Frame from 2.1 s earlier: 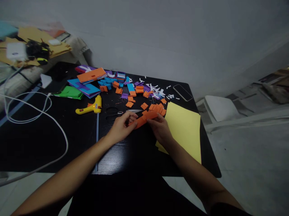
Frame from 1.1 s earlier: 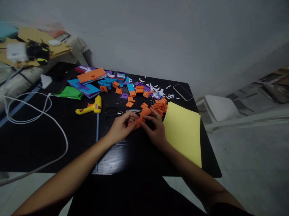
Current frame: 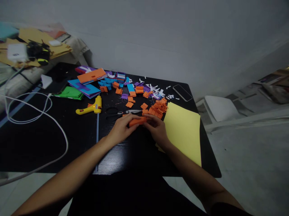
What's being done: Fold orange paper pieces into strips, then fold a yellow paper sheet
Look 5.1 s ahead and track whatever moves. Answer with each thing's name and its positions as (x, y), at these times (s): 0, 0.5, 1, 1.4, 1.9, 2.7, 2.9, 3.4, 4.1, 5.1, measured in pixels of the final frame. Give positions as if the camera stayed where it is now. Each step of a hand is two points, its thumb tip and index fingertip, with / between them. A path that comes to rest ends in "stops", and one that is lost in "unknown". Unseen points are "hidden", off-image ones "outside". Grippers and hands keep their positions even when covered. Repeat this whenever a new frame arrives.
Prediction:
creased orange paper strip: (138, 121) (136, 123) (138, 127) (138, 131) (141, 133) (141, 130) (141, 132) (141, 133) (139, 133) (141, 130)
left hand: (137, 124)/(140, 118) (140, 124)/(140, 120) (142, 138)/(144, 122) (137, 133)/(145, 124) (136, 128)/(142, 125) (135, 127)/(139, 126) (135, 128)/(140, 127) (135, 129)/(139, 128) (135, 131)/(140, 130) (135, 128)/(138, 126)
right hand: (142, 123)/(143, 115) (143, 123)/(142, 118) (143, 123)/(141, 120) (141, 125)/(143, 120) (140, 126)/(142, 121) (140, 126)/(142, 123) (139, 128)/(140, 124) (139, 127)/(139, 124) (141, 131)/(139, 127) (139, 132)/(139, 130)

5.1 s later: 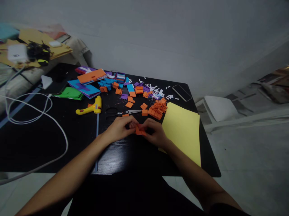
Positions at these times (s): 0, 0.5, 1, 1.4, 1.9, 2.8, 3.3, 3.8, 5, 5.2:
creased orange paper strip: (140, 130) (142, 132) (141, 134) (139, 135) (137, 136) (136, 138) (135, 138) (136, 137) (136, 135) (136, 133)
right hand: (139, 132)/(138, 130) (139, 132)/(143, 133) (140, 134)/(145, 136) (139, 135)/(144, 139) (139, 134)/(142, 134) (139, 128)/(139, 127) stops

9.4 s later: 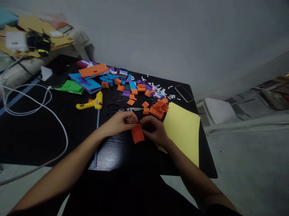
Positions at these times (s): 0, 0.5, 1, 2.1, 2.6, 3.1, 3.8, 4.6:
right hand: (140, 129)/(140, 125) (140, 129)/(140, 129) (142, 124)/(141, 124) (140, 125)/(142, 124) (141, 125)/(142, 123) (137, 129)/(141, 123) (142, 124)/(141, 123) (142, 130)/(139, 128)

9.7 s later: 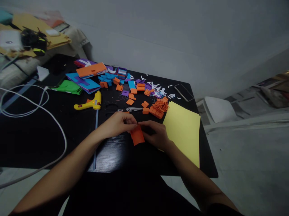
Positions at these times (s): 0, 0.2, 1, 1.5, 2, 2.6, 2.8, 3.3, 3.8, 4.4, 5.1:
left hand: (137, 126)/(136, 127) (137, 126)/(136, 128) (137, 129)/(135, 130) (135, 130)/(136, 132) (134, 132)/(136, 134) (135, 131)/(134, 134) (135, 130)/(135, 133) (133, 130)/(134, 133) (134, 132)/(134, 134) (133, 133)/(135, 135) (134, 130)/(135, 132)
right hand: (140, 131)/(138, 124) (140, 131)/(138, 126) (140, 131)/(137, 128) (139, 131)/(136, 128) (139, 132)/(135, 129) (138, 133)/(136, 130) (138, 133)/(136, 130) (137, 135)/(136, 130) (137, 135)/(136, 130) (137, 135)/(136, 131) (137, 134)/(137, 129)

